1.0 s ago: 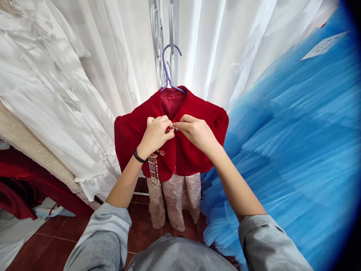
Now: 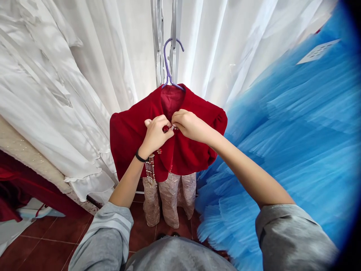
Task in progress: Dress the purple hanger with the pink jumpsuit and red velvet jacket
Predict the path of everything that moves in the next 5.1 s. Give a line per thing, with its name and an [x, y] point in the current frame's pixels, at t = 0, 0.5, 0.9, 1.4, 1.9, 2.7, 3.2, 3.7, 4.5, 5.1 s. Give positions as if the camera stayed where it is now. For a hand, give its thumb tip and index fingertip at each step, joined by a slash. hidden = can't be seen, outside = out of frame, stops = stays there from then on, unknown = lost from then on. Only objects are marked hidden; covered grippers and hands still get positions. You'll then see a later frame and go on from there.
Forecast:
left hand: [170, 128]/[169, 131] [171, 122]/[171, 125] [170, 121]/[170, 125] [169, 125]/[170, 127] [171, 127]/[169, 128] [168, 129]/[167, 131] [169, 129]/[168, 130] [172, 126]/[171, 125] [148, 145]/[145, 136] [150, 149]/[148, 150]
right hand: [176, 123]/[173, 130] [175, 117]/[173, 122] [179, 118]/[174, 115] [176, 122]/[171, 126] [176, 121]/[171, 126] [175, 125]/[172, 131] [174, 123]/[172, 130] [178, 126]/[173, 122] [160, 148]/[157, 140] [157, 148]/[154, 145]

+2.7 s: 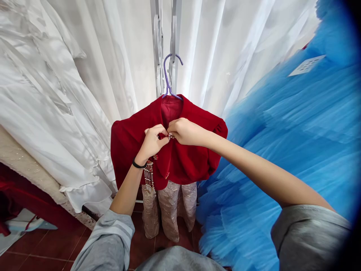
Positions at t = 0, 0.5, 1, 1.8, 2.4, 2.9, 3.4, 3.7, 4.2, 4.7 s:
left hand: [168, 137]/[167, 139] [168, 137]/[167, 139] [172, 135]/[170, 134] [148, 153]/[145, 144] [149, 157]/[148, 158] [150, 162]/[147, 160] [149, 165]/[148, 161] [149, 166]/[149, 163] [150, 165]/[150, 160] [152, 165]/[151, 161]
right hand: [174, 133]/[171, 139] [174, 132]/[171, 139] [178, 135]/[173, 131] [159, 156]/[157, 148] [157, 157]/[153, 153] [155, 164]/[153, 162] [154, 165]/[152, 164] [153, 164]/[152, 164] [153, 162]/[150, 163] [154, 162]/[149, 160]

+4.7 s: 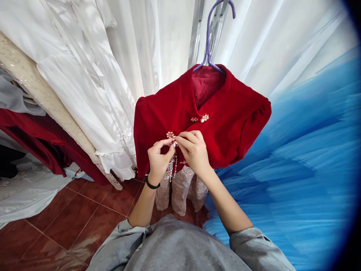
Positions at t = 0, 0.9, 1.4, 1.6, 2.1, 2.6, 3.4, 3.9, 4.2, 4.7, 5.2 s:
left hand: [174, 144]/[173, 140] [175, 142]/[173, 140] [173, 144]/[168, 140] [170, 148]/[168, 142] [182, 164]/[183, 158] [173, 156]/[166, 152] [183, 166]/[179, 161] [180, 161]/[179, 161] [182, 161]/[179, 160] [181, 162]/[178, 161] [178, 163]/[176, 163]
right hand: [177, 141]/[172, 138] [179, 137]/[177, 135] [189, 157]/[189, 155] [183, 157]/[186, 151] [188, 159]/[187, 153] [188, 160]/[186, 155] [186, 164]/[188, 159] stops

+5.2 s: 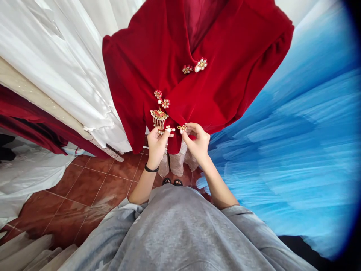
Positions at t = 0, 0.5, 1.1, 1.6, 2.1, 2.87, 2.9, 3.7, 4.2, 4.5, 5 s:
left hand: [171, 129]/[169, 130] [173, 128]/[172, 129] [173, 130]/[171, 129] [173, 130]/[170, 131] [174, 132]/[172, 133] [172, 131]/[171, 134] [172, 131]/[171, 134] [174, 135]/[175, 134] [174, 135]/[177, 135] [175, 134]/[175, 134] [173, 131]/[172, 130]
right hand: [181, 132]/[182, 127] [180, 133]/[180, 129] [184, 132]/[179, 130] [180, 135]/[177, 131] [178, 134]/[176, 133] [178, 136]/[175, 132] [178, 135]/[175, 133] [177, 135]/[174, 134] [179, 134]/[177, 135] [180, 133]/[176, 134] [179, 135]/[173, 133]

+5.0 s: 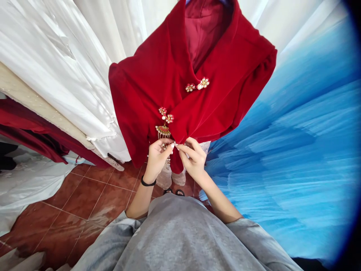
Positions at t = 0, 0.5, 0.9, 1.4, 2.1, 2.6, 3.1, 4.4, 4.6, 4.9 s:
left hand: [175, 143]/[174, 142] [177, 147]/[179, 142] [175, 147]/[180, 142] [177, 146]/[178, 147] [175, 143]/[175, 142] [175, 143]/[174, 142] [173, 144]/[176, 143] [169, 132]/[165, 127] [172, 125]/[169, 127] [172, 120]/[167, 123]
right hand: [181, 147]/[175, 146] [184, 145]/[182, 141] [182, 147]/[176, 142] [182, 145]/[178, 143] [181, 143]/[178, 141] [180, 143]/[176, 142] [179, 144]/[173, 141] [186, 148]/[189, 148] [196, 144]/[196, 146] [195, 149]/[193, 151]

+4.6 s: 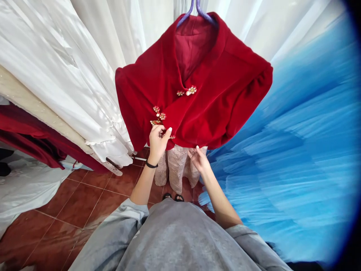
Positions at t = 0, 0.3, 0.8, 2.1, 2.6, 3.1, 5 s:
red velvet jacket: [191, 93] [190, 94] [189, 95] [189, 101] [185, 95] [185, 107] [185, 104]
left hand: [169, 129]/[167, 131] [169, 125]/[165, 127] [164, 117]/[158, 121] [142, 84]/[136, 74] [140, 39]/[140, 56] [155, 58]/[148, 69] [168, 125]/[166, 128]
right hand: [194, 148]/[194, 150] [192, 153]/[191, 154] [195, 157]/[197, 151] [185, 151]/[185, 149] [248, 24]/[240, 40] unknown

